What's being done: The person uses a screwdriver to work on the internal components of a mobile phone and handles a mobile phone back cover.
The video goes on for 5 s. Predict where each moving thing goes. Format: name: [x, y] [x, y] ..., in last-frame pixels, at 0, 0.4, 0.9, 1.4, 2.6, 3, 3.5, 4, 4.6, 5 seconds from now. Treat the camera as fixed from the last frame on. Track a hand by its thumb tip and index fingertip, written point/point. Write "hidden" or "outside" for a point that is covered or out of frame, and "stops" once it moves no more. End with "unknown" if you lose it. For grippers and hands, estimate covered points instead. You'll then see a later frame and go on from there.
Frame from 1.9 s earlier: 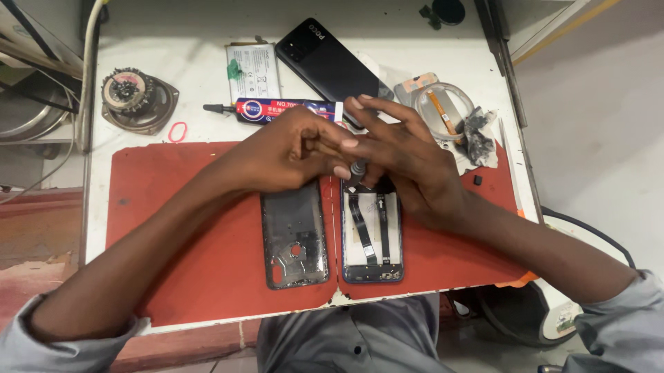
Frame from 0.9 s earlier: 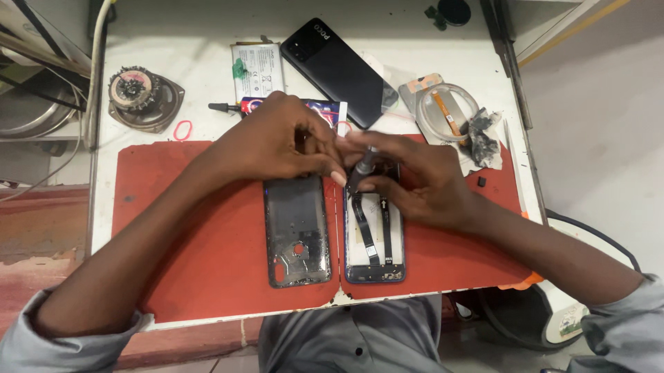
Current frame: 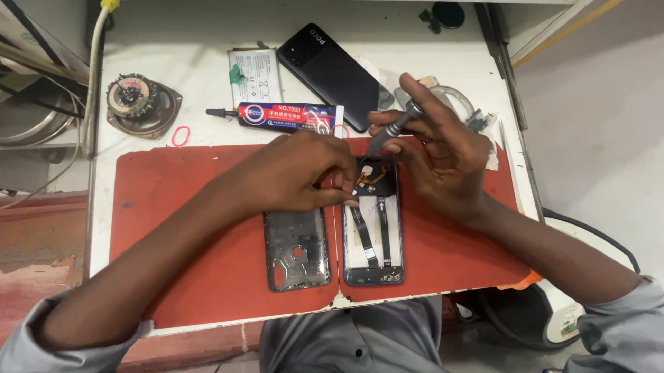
grey precision screwdriver: [389, 133] [387, 130] [374, 141] [375, 144] [356, 159] [360, 156] [357, 160] [363, 160] [363, 158] [359, 152]
left hand: [352, 207]/[342, 190] [332, 181]/[349, 173] [317, 221]/[320, 220] [313, 231]/[304, 216] [340, 172]/[336, 150] [339, 153]/[349, 129] [335, 144]/[358, 110] [324, 139]/[327, 119] [333, 179]/[334, 168] [335, 180]/[338, 169]
right hand: [395, 140]/[412, 78] [396, 135]/[408, 75] [377, 152]/[388, 91] [378, 152]/[386, 98] [364, 159]/[340, 144] [348, 171]/[344, 142] [369, 162]/[345, 143] [368, 156]/[354, 137] [371, 155]/[357, 133] [365, 173]/[353, 123]

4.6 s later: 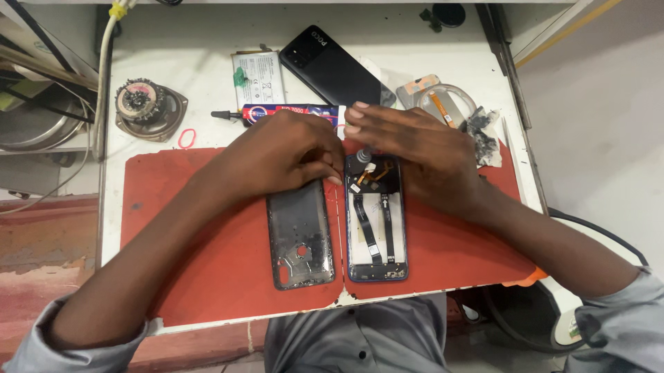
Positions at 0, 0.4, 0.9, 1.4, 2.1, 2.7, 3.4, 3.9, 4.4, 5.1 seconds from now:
grey precision screwdriver: [363, 156] [359, 151] [382, 125] [372, 123] [352, 133] [354, 135] [354, 127] [354, 129] [350, 139] [352, 138]
left hand: [334, 178]/[335, 167] [336, 179]/[339, 168] [339, 176]/[339, 169] [311, 227]/[310, 216] [359, 183]/[333, 154] [360, 191]/[335, 151] [362, 189]/[347, 109] [360, 186]/[345, 105] [343, 140]/[356, 134] [345, 125]/[356, 110]
right hand: [371, 154]/[356, 132] [365, 172]/[352, 122] [385, 129]/[399, 70] [381, 128]/[379, 76] [346, 150]/[341, 117] [372, 124]/[344, 106] [347, 139]/[345, 100] [378, 121]/[347, 103] [366, 168]/[330, 117] [375, 170]/[336, 106]

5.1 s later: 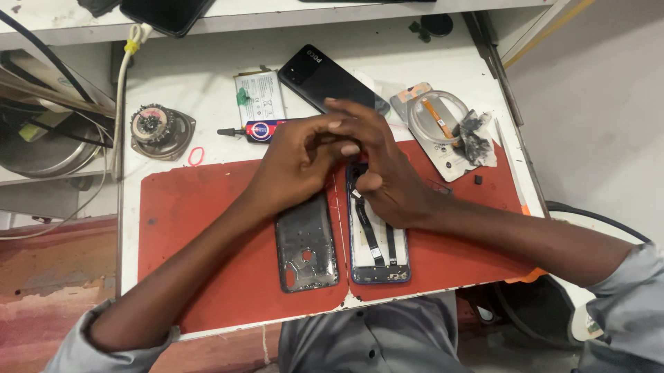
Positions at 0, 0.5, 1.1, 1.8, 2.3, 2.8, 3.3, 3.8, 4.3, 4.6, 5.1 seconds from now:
grey precision screwdriver: [351, 151] [355, 144] [356, 138] [356, 137] [355, 141] [357, 144] [352, 148] [363, 159] [347, 151] [354, 156] [425, 164]
opened blue phone with exposed flex cables: [378, 223] [378, 223] [378, 223] [378, 223] [378, 223] [378, 223] [378, 223] [403, 190] [406, 196] [420, 205] [459, 214]
left hand: [344, 140]/[353, 126] [348, 136]/[357, 129] [345, 143]/[357, 133] [344, 147]/[347, 138] [352, 151]/[348, 133] [339, 147]/[349, 137] [347, 162]/[355, 146] [355, 171]/[361, 148] [355, 161]/[364, 152] [366, 164]/[374, 154] [417, 176]/[415, 169]
right hand: [372, 180]/[335, 123] [379, 170]/[347, 108] [384, 167]/[342, 111] [381, 166]/[341, 110] [381, 166]/[341, 116] [378, 169]/[344, 120] [378, 172]/[344, 119] [363, 180]/[358, 123] [384, 219]/[368, 165] [397, 222]/[425, 161] [437, 196]/[448, 144]

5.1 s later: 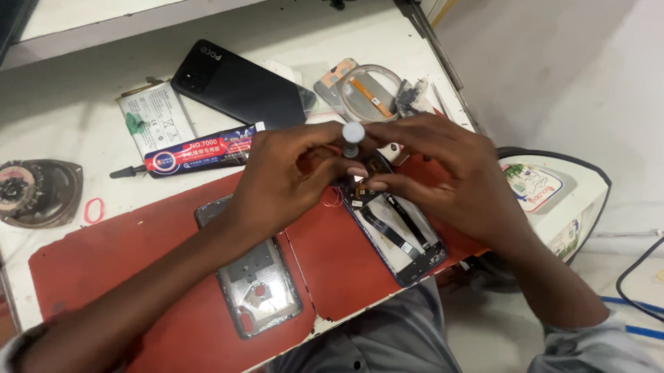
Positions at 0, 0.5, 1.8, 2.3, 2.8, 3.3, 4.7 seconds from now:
grey precision screwdriver: [352, 147] [360, 116] [348, 157] [344, 162] [349, 158] [344, 160] [356, 153]
left hand: [346, 164]/[342, 156] [351, 149]/[324, 85] [309, 144]/[334, 121] [324, 155]/[345, 151] [335, 165]/[352, 140] [333, 164]/[349, 143] [325, 168]/[330, 165]
right hand: [371, 187]/[367, 125] [376, 145]/[367, 101] [343, 172]/[337, 132] [360, 180]/[332, 143] [384, 171]/[338, 135] [385, 179]/[335, 139] [365, 156]/[351, 116]

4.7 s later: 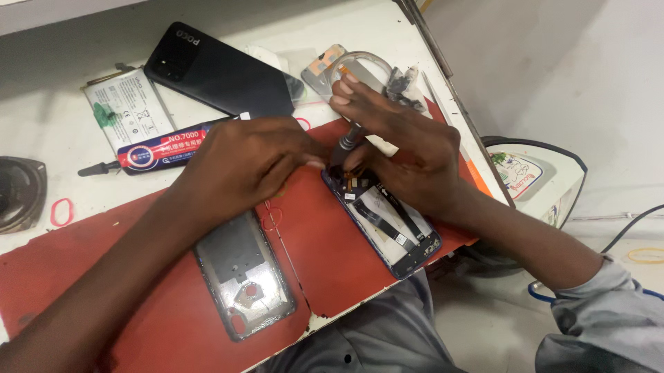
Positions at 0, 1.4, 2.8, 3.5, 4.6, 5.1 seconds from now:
grey precision screwdriver: [348, 143] [347, 139] [363, 117] [376, 108] [374, 129] [379, 124]
left hand: [315, 159]/[321, 155] [317, 173]/[312, 159] [318, 176]/[314, 167] [321, 175]/[316, 166] [320, 169]/[319, 161] [343, 155]/[336, 144]
right hand: [357, 147]/[343, 103] [365, 140]/[342, 101] [359, 127]/[373, 65] [373, 113]/[375, 62] [398, 135]/[372, 103] [401, 121]/[380, 83]

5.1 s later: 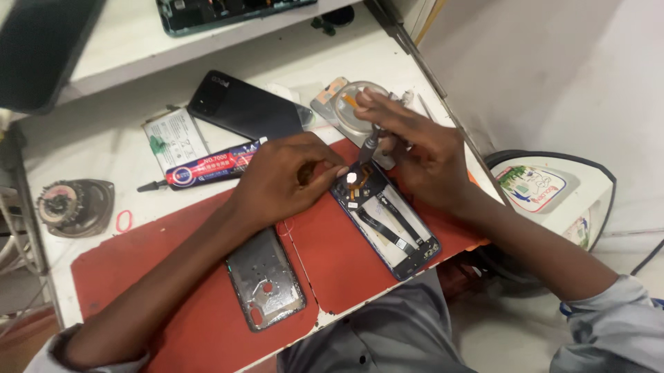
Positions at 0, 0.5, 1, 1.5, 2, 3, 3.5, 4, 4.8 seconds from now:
grey precision screwdriver: [369, 144] [369, 150] [371, 149] [369, 152] [372, 147] hidden hidden hidden [382, 117]
left hand: [342, 174]/[337, 165] [351, 145]/[349, 139] [345, 164]/[359, 152] [348, 163]/[355, 156] [347, 176]/[355, 159] [253, 267]/[244, 256] [248, 274]/[233, 261] [253, 278]/[237, 261] [315, 236]/[287, 224]
right hand: [390, 140]/[364, 109] [380, 159]/[362, 122] [386, 155]/[362, 117] [391, 145]/[363, 116] [369, 158]/[371, 106] unknown

